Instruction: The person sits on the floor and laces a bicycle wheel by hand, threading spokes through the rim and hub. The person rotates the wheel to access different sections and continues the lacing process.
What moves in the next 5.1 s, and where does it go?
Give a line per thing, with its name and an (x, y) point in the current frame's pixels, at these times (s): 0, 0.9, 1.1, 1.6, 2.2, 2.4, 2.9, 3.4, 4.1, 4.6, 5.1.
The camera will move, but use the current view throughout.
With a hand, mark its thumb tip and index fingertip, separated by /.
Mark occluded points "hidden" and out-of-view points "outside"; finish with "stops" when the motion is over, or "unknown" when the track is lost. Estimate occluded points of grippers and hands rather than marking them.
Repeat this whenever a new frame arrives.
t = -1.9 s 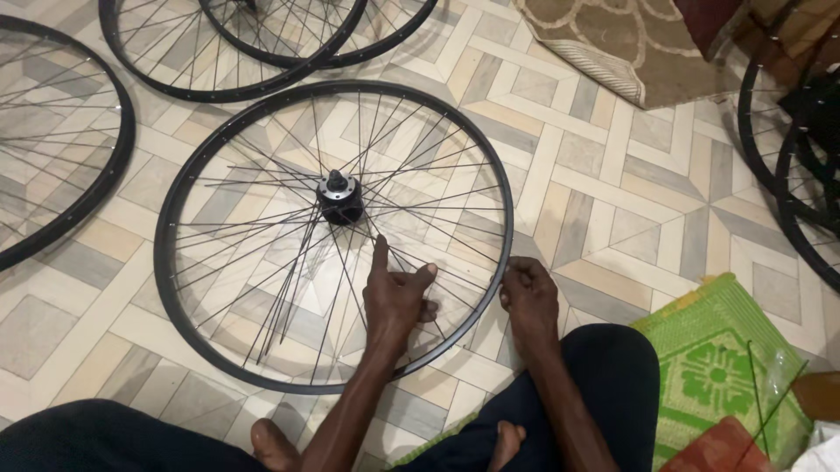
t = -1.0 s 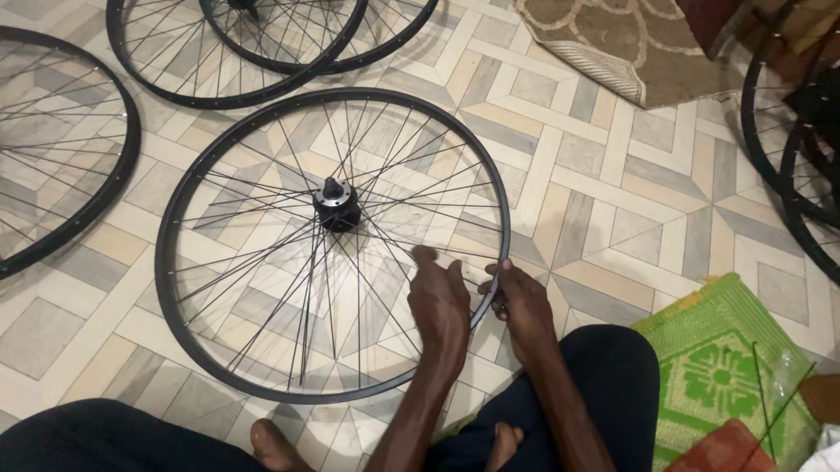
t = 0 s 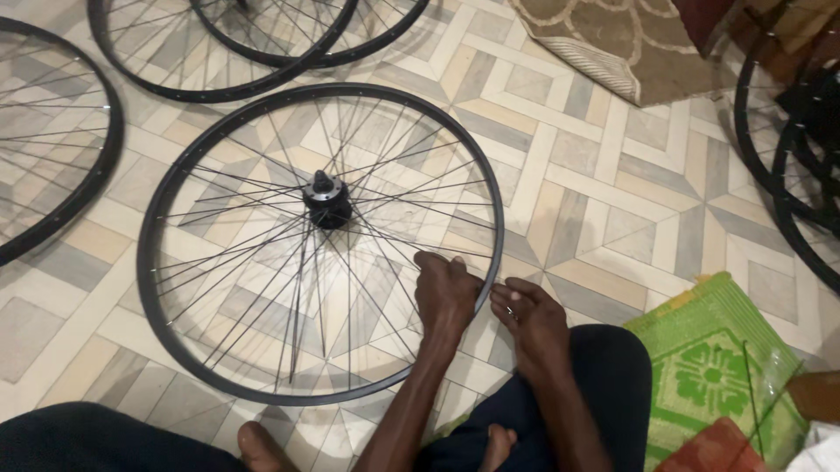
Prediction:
black spoked bicycle wheel: (322, 241) (331, 249) (330, 249) (332, 250) (333, 249) (333, 248) (339, 249) (341, 246) (344, 248) (352, 249) (351, 247)
small silver spoke nipples: (509, 312) (521, 309) (523, 309) (521, 308) (520, 308) (524, 307) (527, 307) (531, 308) hidden hidden hidden
left hand: (458, 258)/(441, 267) (467, 267)/(450, 276) (467, 267)/(450, 275) (468, 267)/(452, 277) (469, 267)/(453, 276) (468, 263)/(458, 273) (471, 262)/(462, 271) (438, 278)/(405, 269) (485, 313)/(458, 318) (479, 299)/(466, 307) (480, 294)/(472, 303)
right hand: (513, 293)/(509, 284) (501, 304)/(504, 298) (498, 308)/(505, 302) (500, 304)/(500, 298) (499, 304)/(503, 292) (502, 301)/(502, 292) (504, 302)/(506, 293) (508, 301)/(509, 289) (511, 302)/(514, 290) (523, 287)/(520, 276) (529, 281)/(529, 269)

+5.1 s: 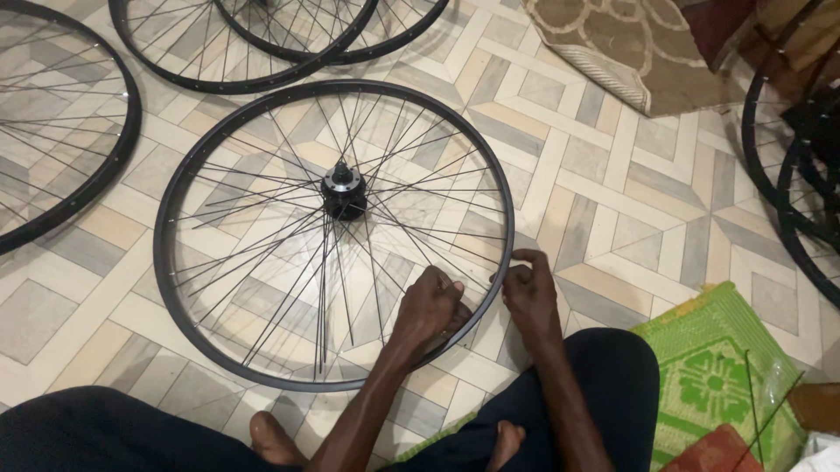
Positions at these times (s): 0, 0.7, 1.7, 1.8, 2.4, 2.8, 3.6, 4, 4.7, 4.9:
left hand: (460, 284)/(452, 294) (474, 265)/(468, 277) (469, 260)/(462, 272) (470, 259)/(463, 271) (461, 257)/(447, 248) (461, 268)/(463, 260) (482, 288)/(484, 272) (482, 281)/(486, 269) (491, 293)/(488, 265) (487, 292)/(485, 266)
right hand: (510, 274)/(511, 263) (529, 292)/(526, 285) (490, 308)/(495, 302) (490, 307)/(496, 300) (485, 304)/(488, 295) stops

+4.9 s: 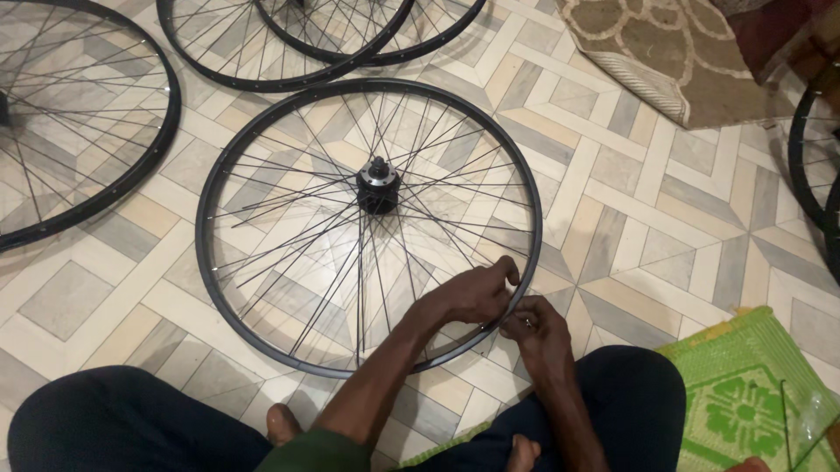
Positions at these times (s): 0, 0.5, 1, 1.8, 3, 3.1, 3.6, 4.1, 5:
black spoked bicycle wheel: (369, 227) (360, 225) (358, 223) (377, 224) (386, 228) (385, 229) (387, 231) (395, 232) (395, 233)
left hand: (509, 304)/(509, 277) (508, 293)/(507, 277) (501, 298)/(504, 278) (376, 214)/(349, 174) (399, 218)/(401, 220) (394, 220)/(393, 223) (368, 235)/(350, 220) (348, 226)/(355, 219) (407, 237)/(416, 242)
right hand: (506, 319)/(508, 310) (501, 320)/(503, 310) (499, 318)/(500, 311) (506, 314)/(507, 307) (517, 307)/(504, 305) (520, 304)/(508, 302) (524, 302)/(514, 296) (536, 294)/(527, 284) (540, 292)/(531, 282)

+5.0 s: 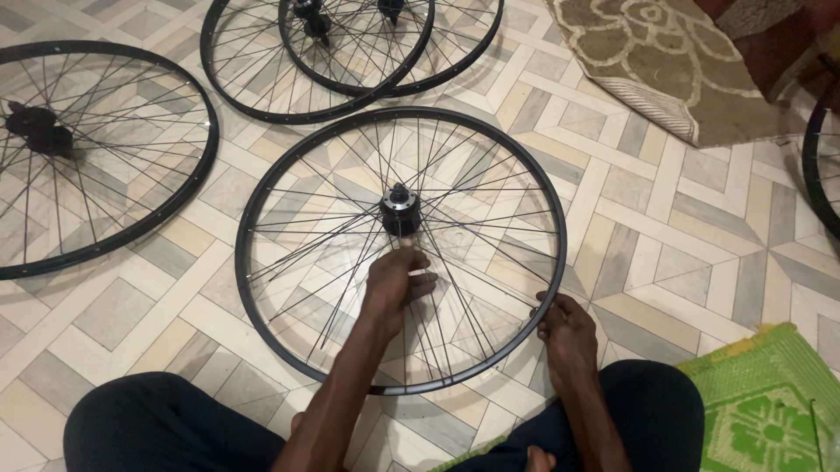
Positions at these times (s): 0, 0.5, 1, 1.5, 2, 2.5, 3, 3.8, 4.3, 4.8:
left hand: (412, 252)/(421, 258) (400, 247)/(415, 247) (446, 267)/(454, 263) (469, 265)/(442, 259) (518, 314)/(511, 325) (500, 326)/(520, 311) (501, 324)/(522, 307) (518, 327)/(523, 303) (520, 311)/(521, 295) (507, 314)/(517, 294)
right hand: (547, 307)/(538, 298) (546, 308)/(536, 298) (547, 309)/(538, 300) (543, 307)/(534, 300) (545, 304)/(539, 303) (542, 337)/(537, 329) (527, 335)/(533, 331) (526, 336)/(529, 330) stops

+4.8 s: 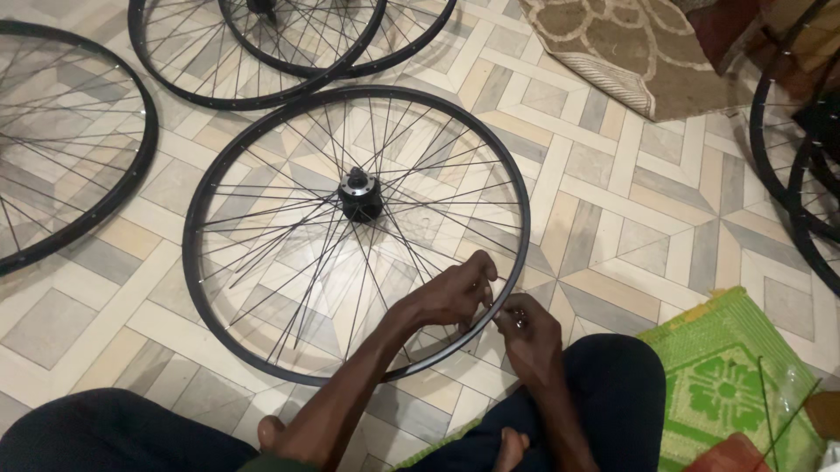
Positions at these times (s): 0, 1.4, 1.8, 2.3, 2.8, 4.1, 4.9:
left hand: (479, 298)/(488, 278) (488, 296)/(490, 277) (498, 272)/(494, 263) (489, 287)/(486, 284) (479, 282)/(486, 276) (489, 284)/(490, 271) (489, 286)/(495, 270)
right hand: (497, 316)/(497, 310) (498, 316)/(495, 313) (509, 307)/(504, 305) (508, 297)/(501, 295) (507, 305)/(506, 297) (496, 303)/(497, 295) (496, 305)/(496, 299)

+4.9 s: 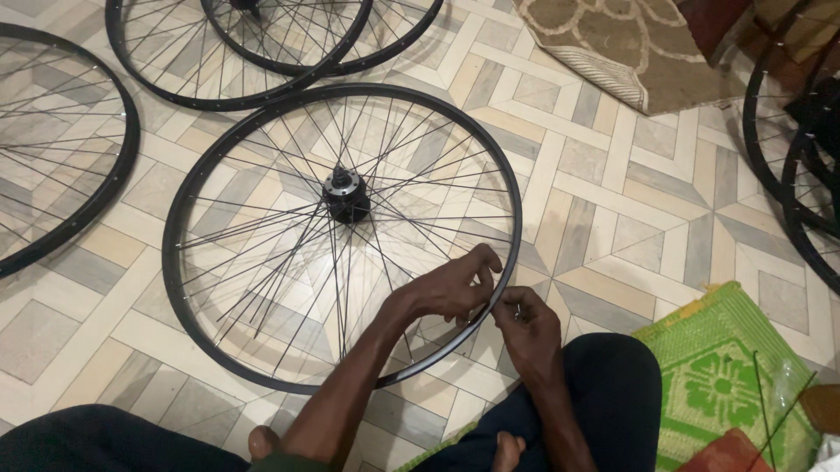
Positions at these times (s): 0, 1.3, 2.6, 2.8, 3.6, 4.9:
left hand: (487, 289)/(493, 272) (442, 253)/(446, 229) (341, 240)/(331, 223) (376, 226)/(383, 225) (356, 226)/(376, 227) (466, 308)/(470, 297)
right hand: (494, 306)/(494, 300) (505, 299)/(499, 297) (513, 288)/(504, 292) (509, 298)/(503, 288) (513, 295)/(507, 287) (518, 292)/(513, 291)

